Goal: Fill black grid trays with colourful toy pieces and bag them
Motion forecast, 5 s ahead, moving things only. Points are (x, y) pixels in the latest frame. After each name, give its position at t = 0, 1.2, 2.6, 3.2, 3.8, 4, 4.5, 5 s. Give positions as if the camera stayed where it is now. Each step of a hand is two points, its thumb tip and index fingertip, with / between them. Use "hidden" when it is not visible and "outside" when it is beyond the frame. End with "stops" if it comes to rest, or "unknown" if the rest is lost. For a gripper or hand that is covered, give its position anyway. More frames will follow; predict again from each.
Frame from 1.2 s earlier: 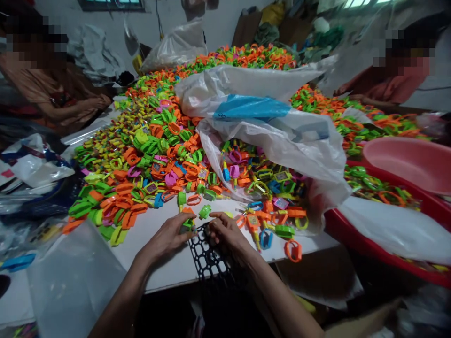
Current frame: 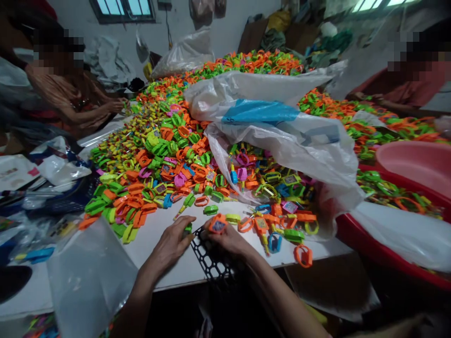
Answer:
black grid tray: (213, 256) (222, 255) (219, 254) (211, 265) (218, 269) (212, 268) (213, 272) (203, 271)
orange toy watch: (217, 224) (203, 224) hidden hidden hidden hidden hidden hidden
green toy watch: hidden (226, 203) (198, 221) (199, 224) hidden hidden hidden hidden
pink toy watch: hidden hidden (230, 222) (203, 219) (210, 225) (205, 227) (208, 228) (189, 237)
orange toy watch: hidden hidden hidden hidden (250, 215) (227, 216) (220, 230) (195, 232)
left hand: (192, 233)/(196, 220) (208, 230)/(208, 217) (208, 225)/(206, 216) (210, 225)/(209, 208) (213, 223)/(212, 204) (214, 230)/(211, 223) (218, 233)/(215, 215) (200, 239)/(199, 226)
right hand: (207, 231)/(206, 229) (219, 217)/(217, 217) (224, 229)/(221, 226) (206, 232)/(202, 229) (252, 226)/(256, 211) (224, 231)/(224, 224) (216, 235)/(213, 233) (223, 235)/(221, 234)

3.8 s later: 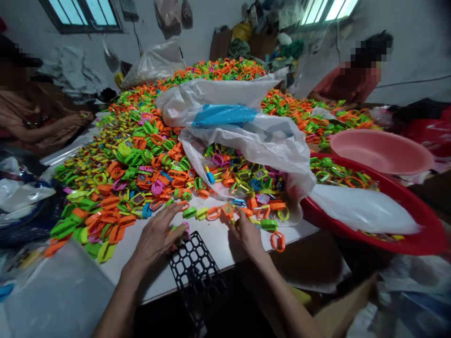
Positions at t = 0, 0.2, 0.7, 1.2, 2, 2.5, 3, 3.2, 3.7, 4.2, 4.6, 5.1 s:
black grid tray: (195, 269) (193, 270) (193, 273) (183, 275) (169, 267) (189, 251) (171, 263) (166, 265) (165, 268) (178, 256) (182, 253) (183, 260)
green toy watch: hidden hidden hidden hidden (153, 232) (153, 233) (143, 233) (143, 238) (144, 234) (149, 231) (148, 229) (154, 229)
pink toy watch: (185, 228) (184, 231) (186, 232) (167, 244) (159, 226) (159, 224) (152, 229) (152, 232) (153, 229) (156, 227) (157, 225) (163, 226)
orange toy watch: (227, 212) (205, 217) (201, 232) (173, 238) (167, 224) (165, 219) (160, 224) (160, 226) (159, 222) (162, 218) (162, 219) (168, 220)
orange toy watch: hidden hidden (207, 218) (211, 211) (172, 251) (158, 252) (142, 253) (135, 253) (138, 245) (141, 238) (140, 238) (145, 239)
green toy watch: hidden hidden hidden hidden (162, 208) (162, 208) (167, 203) (169, 210) (160, 248) (169, 245) (151, 243) (154, 243)
left hand: (187, 226)/(187, 207) (191, 233)/(190, 226) (196, 235)/(193, 218) (178, 244)/(177, 231) (154, 231)/(154, 220) (159, 231)/(155, 222) (142, 234)/(141, 224) (134, 241)/(139, 227) (141, 235)/(141, 223) (151, 248)/(155, 240) (160, 243)/(155, 231) (152, 241)/(153, 229)
right hand: (230, 223)/(233, 207) (202, 232)/(202, 225) (197, 238)/(195, 236) (203, 236)/(201, 236) (168, 262)/(169, 259) (161, 268)/(157, 265) (163, 217)/(163, 216) (175, 225)/(175, 222) (171, 259)/(170, 235) (164, 258)/(164, 253) (156, 258)/(155, 249) (223, 211)/(216, 209)

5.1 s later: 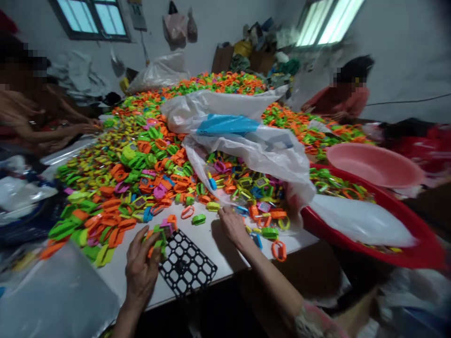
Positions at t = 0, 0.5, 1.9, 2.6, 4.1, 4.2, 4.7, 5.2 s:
pink toy watch: (166, 228) (162, 226) (165, 225) (173, 225) (180, 224) (181, 227) (181, 225) hidden
orange toy watch: (172, 223) (168, 219) (172, 220) (179, 221) (187, 220) (186, 223) (186, 221) hidden
orange toy watch: (149, 240) hidden hidden hidden (162, 255) hidden hidden hidden
green toy watch: (160, 245) hidden hidden hidden (172, 247) (173, 252) hidden hidden
orange toy watch: hidden (185, 222) (187, 225) (184, 239) (181, 239) (179, 242) hidden hidden
blue toy watch: hidden (239, 210) (239, 210) (239, 210) (217, 214) (216, 214) (208, 238) (188, 231)
left hand: (156, 243)/(156, 231) (161, 242)/(165, 235) (163, 229)/(161, 216) (175, 234)/(170, 220) (159, 220)/(162, 209) (173, 222)/(171, 209) (183, 226)/(183, 217) (195, 226)/(194, 212)
right hand: (226, 215)/(219, 213) (199, 231)/(196, 230) (186, 246)/(187, 225) (184, 251)/(181, 251) (212, 227)/(212, 221) (210, 226)/(211, 215) (191, 244)/(191, 241) (191, 245)/(186, 241)

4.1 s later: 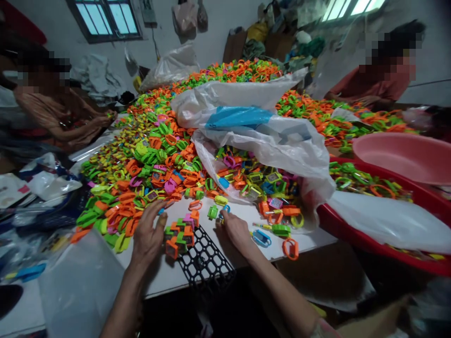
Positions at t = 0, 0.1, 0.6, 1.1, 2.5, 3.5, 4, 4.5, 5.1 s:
black grid tray: (202, 259) (203, 259) (201, 260) (196, 267) (207, 265) (207, 259) (209, 261) (209, 250) (202, 252)
blue toy watch: (225, 212) (224, 212) (216, 235) (196, 228) hidden hidden (199, 217) (200, 208) (195, 212)
blue toy watch: (261, 238) (261, 238) (261, 238) (261, 238) (213, 228) (203, 220) (203, 225) (203, 215) (197, 219)
left hand: (168, 216)/(171, 206) (182, 218)/(180, 206) (192, 222)/(191, 214) (203, 223)/(202, 209) (219, 230)/(214, 209) (212, 224)/(209, 213) (194, 223)/(185, 209) (195, 213)/(187, 203) (187, 214)/(181, 205)
right hand: (220, 225)/(220, 218) (218, 223)/(219, 213) (199, 240)/(199, 237) (199, 242)/(195, 237) (217, 242)/(212, 237) (237, 181)/(233, 177) (236, 179)/(234, 177) (228, 212)/(219, 204) (230, 205)/(227, 204)

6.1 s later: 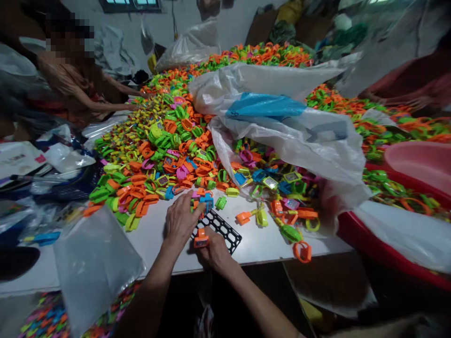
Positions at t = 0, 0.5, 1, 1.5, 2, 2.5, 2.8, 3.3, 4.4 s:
black grid tray: (217, 231) (211, 237) (211, 240) (208, 238) (208, 239) (210, 237) (206, 240) (211, 237) (213, 241)
orange toy watch: (202, 238) (201, 207) (197, 209) hidden hidden hidden hidden hidden hidden
yellow toy watch: (261, 217) (261, 217) (241, 205) (214, 223) hidden hidden hidden hidden hidden
orange toy watch: (243, 218) (243, 218) (243, 218) (243, 218) (243, 218) (227, 219) (213, 217) (210, 212) (213, 218)
left hand: (201, 201)/(193, 190) (203, 223)/(205, 212) (193, 213)/(197, 203) (200, 220)/(201, 205) (200, 218)/(201, 211) (198, 210)/(202, 200) (200, 214)/(202, 201) (202, 221)/(203, 211) (205, 217)/(206, 207)
right hand: (200, 242)/(199, 242) (223, 230)/(217, 220) (259, 201)/(256, 201) (201, 233)/(199, 230) (205, 229)/(200, 223) (213, 228)/(214, 226) (208, 227)/(202, 224) (227, 195)/(224, 191) (242, 214)/(238, 216)

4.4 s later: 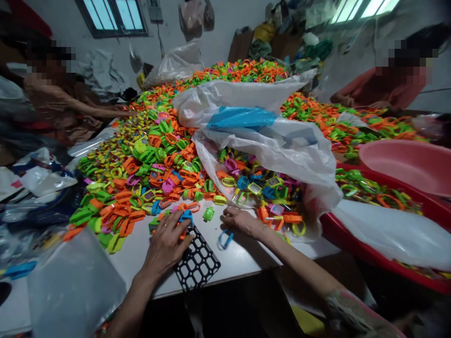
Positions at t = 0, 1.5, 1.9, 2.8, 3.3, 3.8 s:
blue toy watch: hidden (189, 225) (193, 223) (189, 236) hidden hidden
yellow toy watch: hidden hidden hidden (221, 224) (200, 232) (190, 229)
left hand: (187, 233)/(189, 222) (193, 233)/(192, 221) (196, 234)/(195, 223) (198, 238)/(201, 223) (197, 237)/(206, 218) (197, 233)/(197, 224)
right hand: (227, 225)/(224, 228) (232, 222)/(227, 222) (254, 189)/(252, 184) (213, 235)/(216, 231) (200, 242)/(196, 236) (233, 191)/(232, 188)

